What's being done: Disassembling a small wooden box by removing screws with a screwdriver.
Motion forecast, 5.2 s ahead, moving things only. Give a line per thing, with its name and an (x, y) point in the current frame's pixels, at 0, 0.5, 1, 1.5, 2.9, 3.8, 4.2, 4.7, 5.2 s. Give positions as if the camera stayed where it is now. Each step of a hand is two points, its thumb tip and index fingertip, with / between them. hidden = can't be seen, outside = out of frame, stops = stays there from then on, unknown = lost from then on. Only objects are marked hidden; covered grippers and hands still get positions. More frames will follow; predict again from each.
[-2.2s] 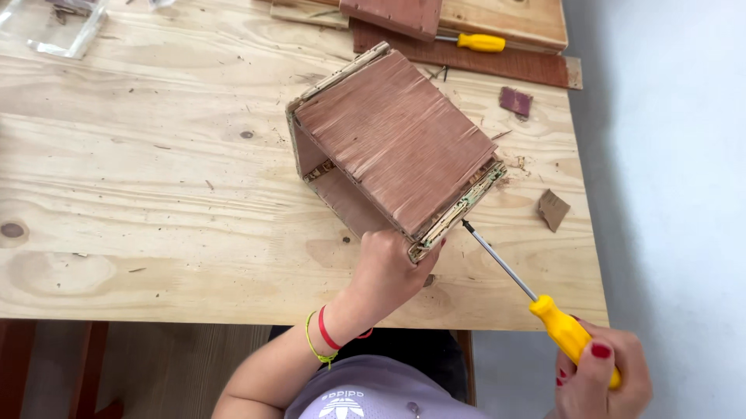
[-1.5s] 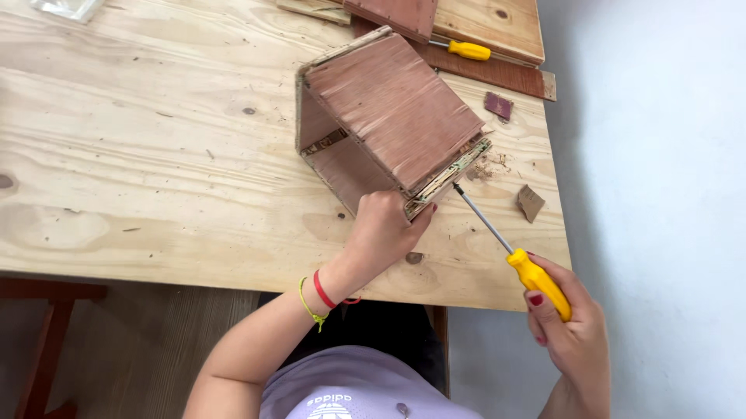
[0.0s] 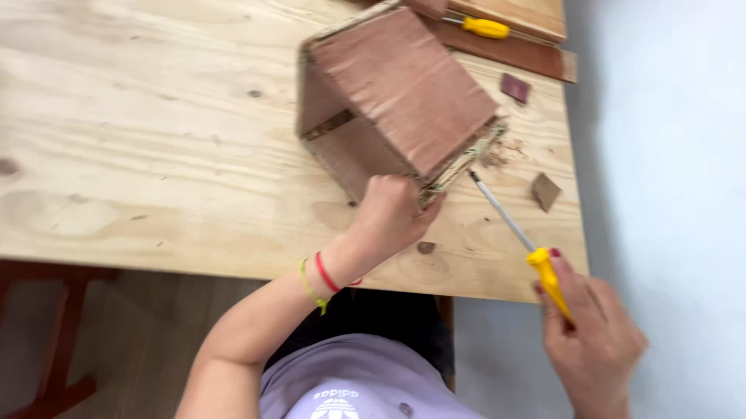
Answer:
yellow-handled screwdriver: (539, 257) (516, 256) (539, 249) (531, 248) (528, 246) (543, 246) (550, 251) (589, 320) (548, 230)
small wooden box: (394, 105) (400, 103) (401, 114) (398, 125) (393, 92) (395, 97) (391, 98) (387, 102) (387, 102)
light plywood side panel: (464, 162) (467, 161) (469, 158) (469, 156) (460, 150) (466, 151) (477, 168) (510, 251) (526, 252)
dark screw: (471, 173) (471, 173) (471, 173) (471, 173) (471, 173) (471, 173) (488, 184) hidden hidden
left hand: (444, 193)/(406, 212) (447, 191)/(407, 211) (444, 188)/(408, 202) (445, 186)/(404, 206) (435, 182)/(397, 198) (443, 183)/(405, 201) (448, 198)/(471, 154) (516, 279)/(541, 263) (531, 298)/(553, 289)
right hand: (544, 279)/(556, 259) (537, 272)/(501, 253) (551, 259)/(538, 249) (546, 263)/(534, 247) (558, 285)/(536, 243) (551, 280)/(567, 235) (571, 266)/(549, 251) (563, 330)/(555, 333) (513, 292)/(504, 308)

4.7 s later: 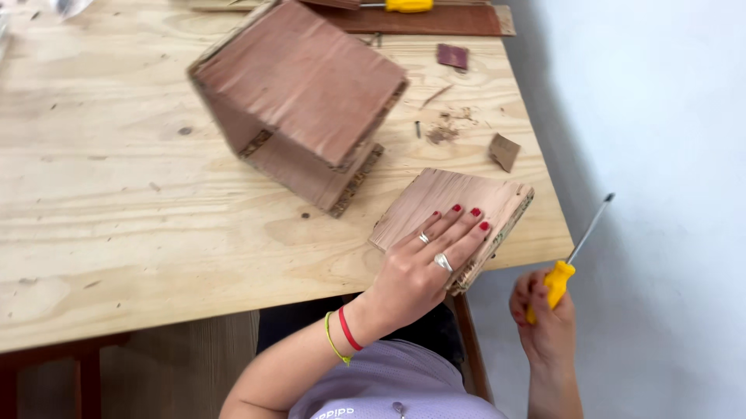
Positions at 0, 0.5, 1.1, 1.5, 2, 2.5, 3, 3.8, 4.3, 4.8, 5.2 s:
yellow-handled screwdriver: (564, 269) (506, 190) (566, 289) (557, 217) (597, 228) (523, 268) (494, 276) (494, 279) (502, 271) (489, 263) (506, 256)
light plywood side panel: (451, 225) (469, 221) (499, 251) (491, 222) (472, 229) (440, 226) (444, 234) (443, 234) (438, 225) (434, 218) (427, 213)
dark screw: hidden hidden hidden hidden (527, 217) hidden hidden hidden hidden hidden (476, 188)
left hand: (464, 251)/(484, 229) (484, 265)/(504, 251) (477, 280)/(493, 250) (487, 242)/(481, 207) (434, 193)/(465, 173) (412, 249)/(427, 224) (417, 259)/(428, 242) (421, 262)/(438, 238) (418, 256)/(439, 223) (401, 248)/(423, 220) (401, 247)/(418, 208)
right hand: (541, 286)/(537, 290) (489, 260)/(482, 279) (513, 261)/(506, 278) (513, 215)/(518, 234) (540, 212)/(553, 236) (525, 278)/(509, 271) (497, 286)/(482, 278) (499, 290)/(483, 285) (510, 274)/(490, 275) (512, 285)/(482, 268) (509, 276)/(515, 258)

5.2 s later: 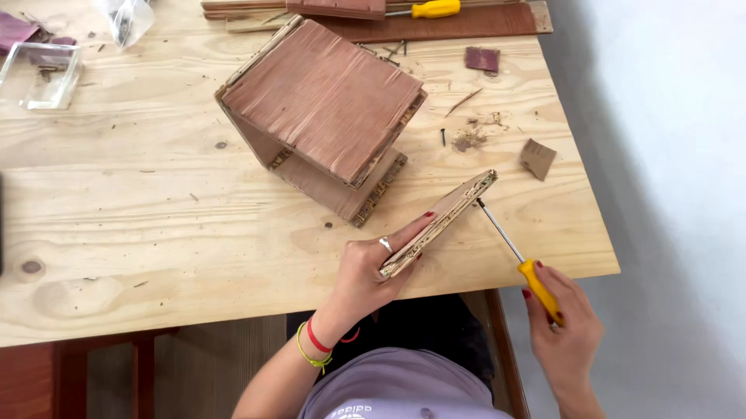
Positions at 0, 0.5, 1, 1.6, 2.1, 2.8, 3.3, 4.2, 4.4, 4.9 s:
yellow-handled screwdriver: (527, 268) (508, 282) (517, 265) (532, 243) (564, 260) (503, 281) (545, 268) (532, 282) (542, 283) (518, 289)
light plywood side panel: (437, 223) (435, 246) (430, 232) (451, 288) (448, 285) (459, 252) (443, 214) (458, 234) stops
dark screw: (479, 201) hidden hidden hidden hidden hidden (490, 199) (504, 220) (506, 222) (498, 224)
left hand: (411, 256)/(427, 218) (430, 280)/(447, 254) (410, 262)/(421, 235) (424, 326)/(445, 314) (408, 328)/(425, 304) (431, 281)/(442, 244) (425, 245)/(430, 213) (426, 264)/(461, 224) (427, 268)/(463, 225) (420, 266)/(457, 230)
right hand: (530, 289)/(536, 270) (532, 289)/(501, 294) (518, 277)/(527, 259) (528, 275)/(519, 289) (515, 261)/(519, 262) (509, 237)/(516, 248) (557, 282)/(546, 265) (548, 284)/(519, 287) (542, 301)/(547, 274) (535, 302)/(505, 279)

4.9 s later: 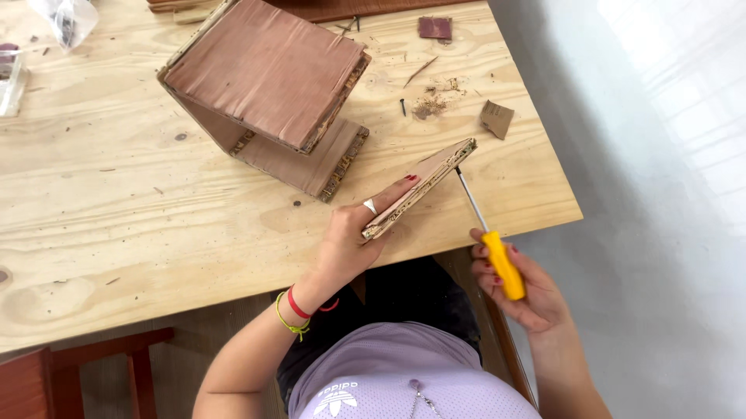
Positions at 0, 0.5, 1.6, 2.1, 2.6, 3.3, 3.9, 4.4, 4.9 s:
yellow-handled screwdriver: (491, 239) (508, 220) (508, 197) (509, 218) (557, 190) (539, 202) (490, 170) (498, 162) (519, 179)
light plywood side panel: (418, 189) (416, 186) (436, 234) (432, 229) (469, 223) (445, 234) (433, 170) (429, 200) (434, 225)
left hand: (390, 221)/(418, 180) (384, 219)/(412, 173) (406, 282)/(433, 277) (405, 253)/(416, 227) (441, 262)/(451, 243) (416, 280)/(433, 261) (406, 218)/(410, 170) (412, 246)/(413, 222) (404, 275)/(429, 269)
right hand: (506, 248)/(478, 232) (509, 230)/(503, 210) (509, 197)/(488, 210) (489, 190)/(496, 220) (498, 190)/(507, 206) (513, 188)/(498, 202) (476, 141)/(510, 157) (482, 159)/(463, 173) (486, 174)/(477, 182)

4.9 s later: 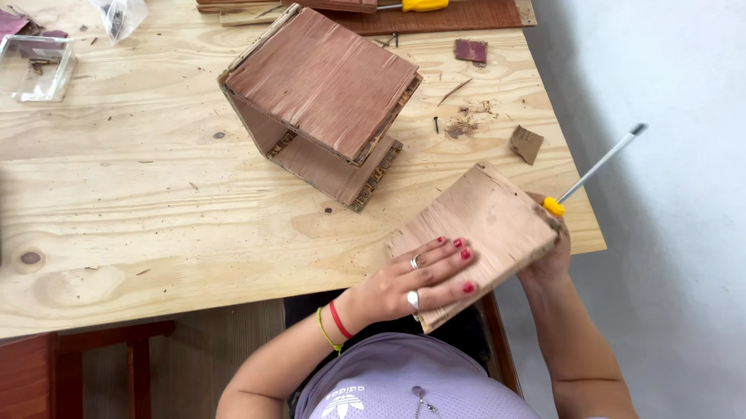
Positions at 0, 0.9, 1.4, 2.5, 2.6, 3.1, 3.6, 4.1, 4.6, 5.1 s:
yellow-handled screwdriver: (554, 206) (542, 176) (520, 197) (522, 193) (508, 200) (536, 185) (532, 199) (584, 258) (532, 270) (499, 248)
light plywood side panel: (472, 244) (468, 215) (455, 211) (450, 230) (446, 218) (453, 238) (451, 244) (466, 233) (499, 177) (471, 168)
dark screw: hidden hidden hidden hidden hidden hidden hidden (535, 222) (521, 229) hidden
left hand: (451, 292)/(478, 289) (450, 249)/(458, 218) (437, 256)/(434, 213) (435, 265)/(439, 240) (433, 259)/(432, 222) (437, 273)/(440, 250) (436, 295)/(451, 287) (429, 250)/(422, 214) (529, 238)/(514, 220) (501, 213)/(476, 225)
right hand: (520, 199)/(510, 205) (519, 169)/(501, 189) (502, 183)/(512, 190) (493, 177)/(491, 200) (495, 181)/(499, 188) (509, 177)/(499, 201) (504, 189)/(499, 205) (570, 276)/(540, 230) (505, 243)/(525, 230) (482, 223)/(498, 208)

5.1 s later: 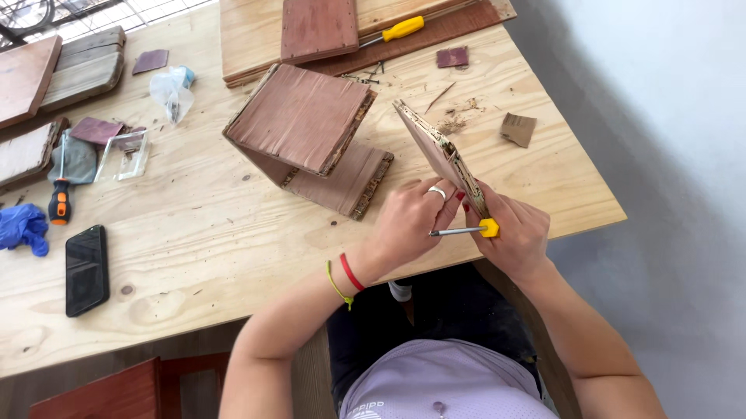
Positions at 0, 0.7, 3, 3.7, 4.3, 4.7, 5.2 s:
yellow-handled screwdriver: (487, 228) (487, 215) (495, 198) (578, 163) (561, 195) (531, 70) (487, 58)
light plywood side panel: (443, 157) (432, 142) (443, 139) (509, 112) (474, 162) (458, 70) (438, 70)
left hand: (460, 189)/(444, 206) (448, 185)/(442, 186) (439, 185)/(435, 193) (398, 90)/(402, 90) (430, 177)/(416, 189) (371, 252)/(392, 247) (294, 130)/(293, 125)
right hand: (465, 207)/(478, 190) (464, 192)/(477, 174) (474, 180)/(485, 171) (542, 149)/(548, 160) (532, 188)/(526, 189) (504, 78)/(516, 80) (466, 68)/(485, 75)

